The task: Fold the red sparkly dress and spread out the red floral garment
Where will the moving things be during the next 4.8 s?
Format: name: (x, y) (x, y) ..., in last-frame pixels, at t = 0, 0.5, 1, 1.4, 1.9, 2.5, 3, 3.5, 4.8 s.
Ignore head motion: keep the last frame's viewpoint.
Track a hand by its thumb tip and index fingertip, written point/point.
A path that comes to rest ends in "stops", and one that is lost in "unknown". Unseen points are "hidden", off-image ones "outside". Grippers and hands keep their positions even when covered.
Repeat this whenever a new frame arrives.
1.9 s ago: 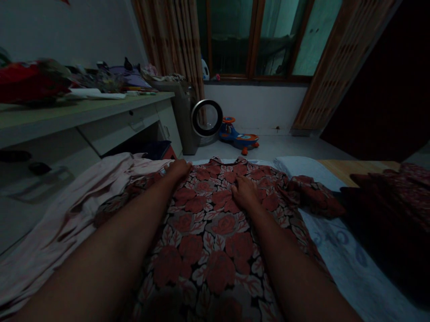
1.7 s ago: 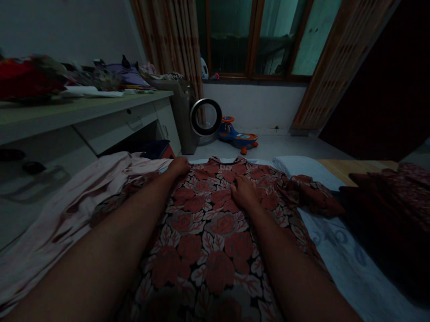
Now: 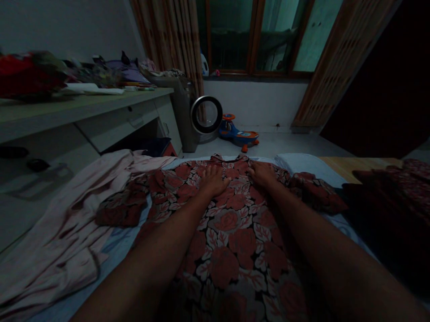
red floral garment: (226, 238) (226, 238) (226, 240) (228, 247) (229, 242) (226, 242) stops
left hand: (230, 178)/(223, 169) (229, 175)/(223, 169) (233, 184)/(237, 178) (235, 184)/(234, 180) (222, 184)/(223, 175) (207, 173)/(206, 169) (208, 171)/(206, 167) (221, 193)/(223, 184) (226, 189)/(227, 178)
right hand: (250, 169)/(251, 168) (248, 174)/(249, 174) (245, 206)/(242, 197) (256, 273)/(244, 244) (255, 192)/(254, 190) (250, 170)/(251, 169) (247, 166)/(250, 166) (258, 178)/(257, 176) (237, 180)/(237, 174)

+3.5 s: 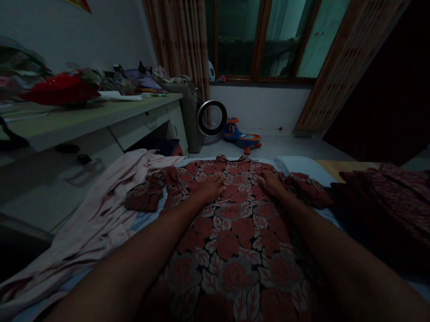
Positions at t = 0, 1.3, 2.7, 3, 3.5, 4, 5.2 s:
left hand: (225, 188)/(226, 181) (230, 185)/(231, 176) (230, 177)/(228, 168) (230, 177)/(227, 168) (230, 178)/(228, 168) (230, 176)/(224, 166) (220, 169)/(214, 164)
right hand: (258, 177)/(257, 175) (239, 178)/(239, 173) (235, 161)/(235, 162) (234, 165)/(235, 163) (236, 158)/(236, 156) (235, 165)/(235, 164) (251, 167)/(255, 167)

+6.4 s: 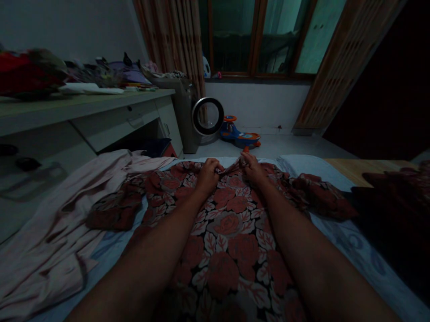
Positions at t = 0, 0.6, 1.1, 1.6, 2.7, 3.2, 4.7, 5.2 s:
left hand: (215, 174)/(223, 172) (216, 178)/(224, 177) (215, 178)/(225, 174) (216, 174)/(220, 169) (221, 170)/(221, 162) (211, 165)/(210, 159) unknown
right hand: (245, 167)/(239, 153) (247, 165)/(246, 163) (250, 165)/(250, 164) (254, 161)/(252, 161) (247, 164)/(241, 159) (248, 165)/(249, 157) (255, 160)/(256, 157) (263, 164)/(262, 163)

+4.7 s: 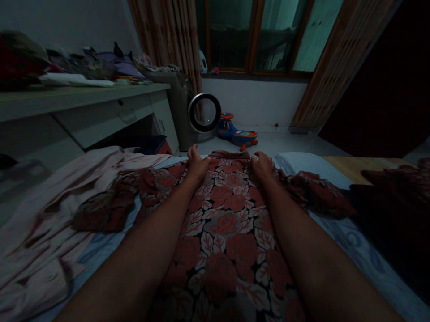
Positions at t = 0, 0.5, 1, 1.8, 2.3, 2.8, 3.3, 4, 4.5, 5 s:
right hand: (253, 157)/(254, 154) (261, 162)/(260, 161) (252, 159)/(251, 155) (251, 152)/(247, 156) (249, 159)/(254, 151) (263, 163)/(266, 165) (254, 161)/(252, 157) (252, 159)/(252, 162) (252, 161)/(251, 160) (256, 162)/(254, 159)

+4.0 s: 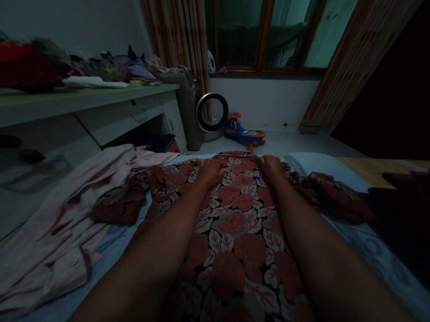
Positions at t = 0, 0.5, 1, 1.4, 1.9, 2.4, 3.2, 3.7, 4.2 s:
left hand: (224, 169)/(227, 163) (223, 172)/(228, 162) (221, 169)/(220, 163) (215, 167)/(212, 165) (216, 166)/(215, 164) (216, 170)/(219, 162) (216, 167)/(212, 164) (219, 168)/(215, 164) (214, 170)/(215, 164)
right hand: (260, 159)/(260, 162) (260, 160)/(259, 160) (264, 161)/(262, 159) (267, 164)/(267, 164) (269, 162)/(270, 164) (273, 163)/(272, 161) (254, 166)/(266, 164) (251, 179)/(251, 175) (257, 194)/(258, 188)

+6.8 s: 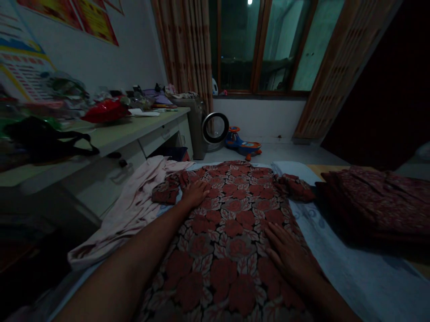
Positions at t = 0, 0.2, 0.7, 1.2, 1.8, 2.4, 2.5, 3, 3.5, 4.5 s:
red floral garment: (230, 227) (231, 226) (235, 223) (235, 224) (231, 226) (233, 233) (233, 231) (235, 236) (235, 238) (236, 242)
left hand: (209, 192)/(209, 186) (206, 190)/(207, 186) (221, 179)/(219, 174) (231, 216)/(231, 204) (193, 221)/(189, 209) (218, 273)/(223, 254) (216, 276)/(220, 255) (190, 281)/(195, 260) (192, 299)/(196, 267) outside
right hand: (268, 249)/(263, 230) (277, 244)/(273, 230) (278, 232)/(279, 218) (264, 227)/(265, 212) (277, 245)/(278, 229) (275, 275)/(270, 252) (279, 276)/(273, 253) (304, 279)/(296, 260) (275, 290)/(270, 266) outside/(268, 316)

